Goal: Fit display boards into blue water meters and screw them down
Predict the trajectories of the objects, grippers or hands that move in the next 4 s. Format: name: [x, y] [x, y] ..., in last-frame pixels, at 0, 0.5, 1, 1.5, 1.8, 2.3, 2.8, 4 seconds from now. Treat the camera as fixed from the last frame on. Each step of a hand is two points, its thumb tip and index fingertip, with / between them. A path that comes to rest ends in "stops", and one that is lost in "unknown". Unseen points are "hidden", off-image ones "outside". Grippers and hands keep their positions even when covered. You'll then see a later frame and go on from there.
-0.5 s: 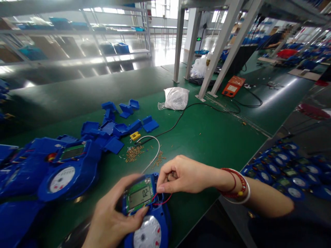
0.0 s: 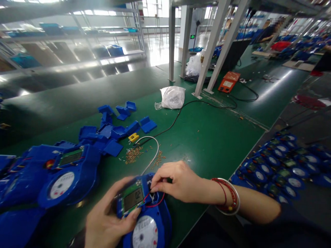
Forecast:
blue water meter with display board: [142, 212] [143, 216] [147, 215] [149, 212] [151, 208] [153, 210] [157, 208] [156, 206]
left hand: [138, 202]/[130, 180] [135, 200]/[125, 181] [139, 199]/[128, 180] [144, 202]/[136, 181] [147, 202]/[140, 181] [150, 198]/[142, 178] [150, 199]/[141, 179] [150, 201]/[142, 179]
right hand: [152, 190]/[152, 190] [150, 200]/[144, 194] [153, 191]/[151, 196] [153, 187]/[151, 195] [153, 184]/[154, 191] [155, 183]/[155, 179] [168, 196]/[162, 174] [167, 187]/[163, 186]

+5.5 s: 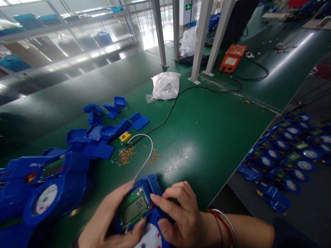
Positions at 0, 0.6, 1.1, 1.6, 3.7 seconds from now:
blue water meter with display board: [144, 220] [142, 214] [141, 211] [134, 211] [135, 218]
left hand: [139, 214]/[132, 188] [138, 208]/[133, 181] [145, 212]/[136, 183] [111, 209]/[126, 184] unknown
right hand: [163, 226]/[153, 197] [163, 218]/[152, 194] [144, 218]/[135, 178] [150, 217]/[134, 178] [144, 243]/[131, 199]

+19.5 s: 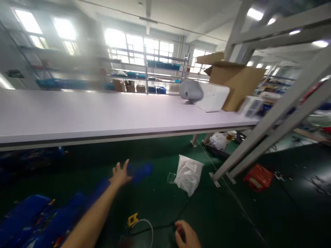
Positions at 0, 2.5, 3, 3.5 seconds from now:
pile of blue plastic covers: [132, 175] hidden [95, 205] [98, 193]

